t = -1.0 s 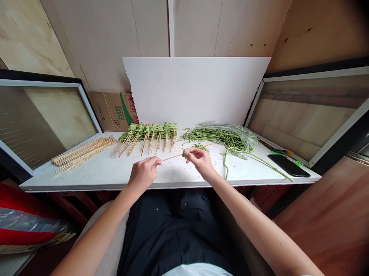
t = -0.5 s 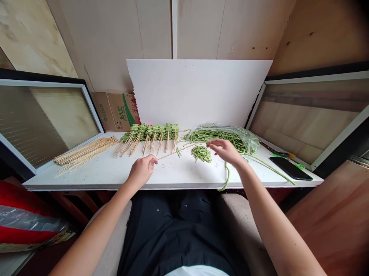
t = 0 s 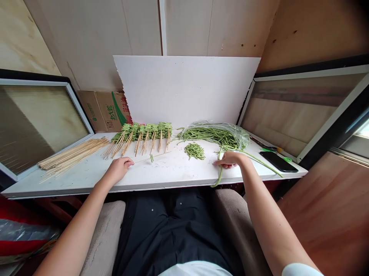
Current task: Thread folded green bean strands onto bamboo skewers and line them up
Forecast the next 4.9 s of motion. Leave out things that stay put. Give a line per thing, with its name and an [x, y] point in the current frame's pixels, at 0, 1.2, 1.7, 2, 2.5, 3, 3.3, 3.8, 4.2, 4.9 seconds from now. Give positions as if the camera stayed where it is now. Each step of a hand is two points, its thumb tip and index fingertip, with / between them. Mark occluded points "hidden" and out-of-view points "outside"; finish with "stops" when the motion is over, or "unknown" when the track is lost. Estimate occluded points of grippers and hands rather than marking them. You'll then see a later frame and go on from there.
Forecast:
bamboo skewer with two bean pieces: [148, 159] [126, 165] [125, 164] [119, 166] stops
long green bean: [220, 157] [242, 134] [256, 112] [231, 34] [135, 96] [134, 160] [124, 177] [105, 178] [107, 178] [111, 180]
left hand: [131, 164]/[133, 166] [108, 167]/[110, 170] [122, 157]/[121, 159] [150, 155]/[148, 150] [127, 155]/[132, 153] [90, 166]/[90, 159] [113, 157]/[113, 147] [153, 154]/[155, 160] [153, 156]/[155, 159] [165, 162]/[167, 164]
right hand: [215, 165]/[225, 168] [243, 133]/[247, 140] [249, 94]/[250, 106] [244, 31]/[246, 47] [162, 94]/[162, 104] [171, 149]/[168, 148] [159, 148]/[158, 150] [164, 161]/[164, 155] [166, 157]/[168, 155] [171, 161]/[164, 163]

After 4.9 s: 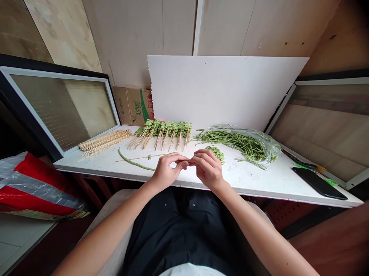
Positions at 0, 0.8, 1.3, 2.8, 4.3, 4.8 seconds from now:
left hand: [189, 160]/[190, 162] [182, 161]/[187, 165] [183, 159]/[187, 163] [187, 159]/[188, 157] [184, 165]/[182, 171] [182, 161]/[183, 161]
right hand: [194, 160]/[187, 162] [186, 159]/[186, 163] [196, 151]/[195, 156] [199, 151]/[196, 144] [189, 162]/[188, 165] [196, 157]/[195, 161]

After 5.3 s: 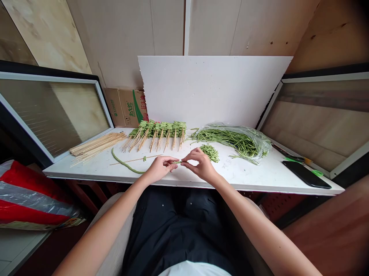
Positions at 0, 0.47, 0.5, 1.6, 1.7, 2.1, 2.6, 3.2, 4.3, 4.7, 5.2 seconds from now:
long green bean: [138, 172] [136, 173] [136, 173] [132, 176] [132, 176] [135, 174] [136, 173] [136, 172] [135, 173] [138, 171] [140, 172]
left hand: [180, 164]/[179, 162] [180, 163]/[181, 166] [180, 163]/[181, 167] [173, 160]/[178, 158] [173, 160]/[175, 154] [179, 164]/[176, 155] [179, 165]/[180, 167] [179, 169]/[181, 171] [174, 162]/[180, 160] [177, 165]/[180, 159] [179, 167]/[180, 162]
right hand: [181, 164]/[181, 161] [182, 163]/[178, 161] [183, 163]/[178, 161] [189, 162]/[189, 163] [190, 160]/[190, 165] [179, 170]/[176, 160] [181, 165]/[177, 164] [182, 165]/[177, 167] [195, 155]/[194, 157] [189, 160]/[188, 160] [180, 167]/[175, 167]

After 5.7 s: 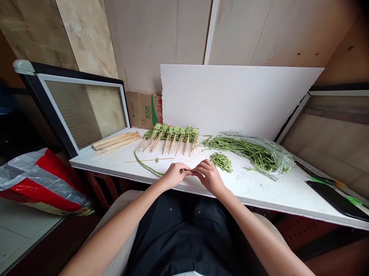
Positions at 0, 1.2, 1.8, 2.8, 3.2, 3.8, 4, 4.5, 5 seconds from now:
long green bean: [156, 173] [156, 173] [158, 171] [156, 172] [155, 172] [159, 172] [160, 172] stops
left hand: [191, 173]/[193, 173] [191, 168]/[191, 164] [191, 171]/[192, 173] [190, 169]/[194, 170] [190, 171]/[195, 169] [192, 173]/[191, 170] [191, 173]/[192, 173] [195, 173]/[195, 177] [194, 170]/[194, 175]
right hand: [193, 171]/[190, 172] [203, 162]/[201, 161] [195, 171]/[190, 167] [202, 163]/[201, 164] [206, 161]/[202, 162] [196, 168]/[194, 168] [193, 173]/[190, 170] [196, 169]/[194, 173] [201, 164]/[200, 166]

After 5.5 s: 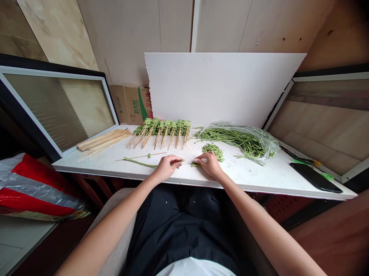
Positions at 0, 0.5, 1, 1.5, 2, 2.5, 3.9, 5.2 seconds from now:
left hand: [183, 163]/[184, 161] [184, 166]/[186, 160] [183, 165]/[185, 167] [184, 165]/[184, 171] [185, 164]/[184, 168] [185, 165]/[184, 172] [182, 164]/[182, 160] [186, 164]/[183, 172]
right hand: [195, 158]/[196, 159] [184, 164]/[183, 162] [186, 165]/[182, 164] [186, 163]/[186, 165] [190, 161]/[185, 163] [190, 161]/[186, 165] [186, 162]/[185, 160] [185, 161]/[186, 164]

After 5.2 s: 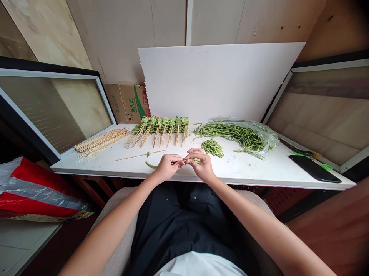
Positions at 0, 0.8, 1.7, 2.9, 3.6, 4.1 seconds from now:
long green bean: [156, 167] [155, 166] [159, 167] [155, 166] [168, 159] [159, 163]
left hand: [185, 161]/[183, 169] [186, 161]/[182, 170] [188, 162]/[185, 171] [183, 156]/[187, 155] [182, 157]/[181, 154] [184, 158]/[187, 162]
right hand: [185, 158]/[185, 161] [188, 158]/[184, 162] [191, 158]/[185, 161] [195, 154]/[197, 155] [187, 152]/[185, 152] [190, 154]/[184, 157]

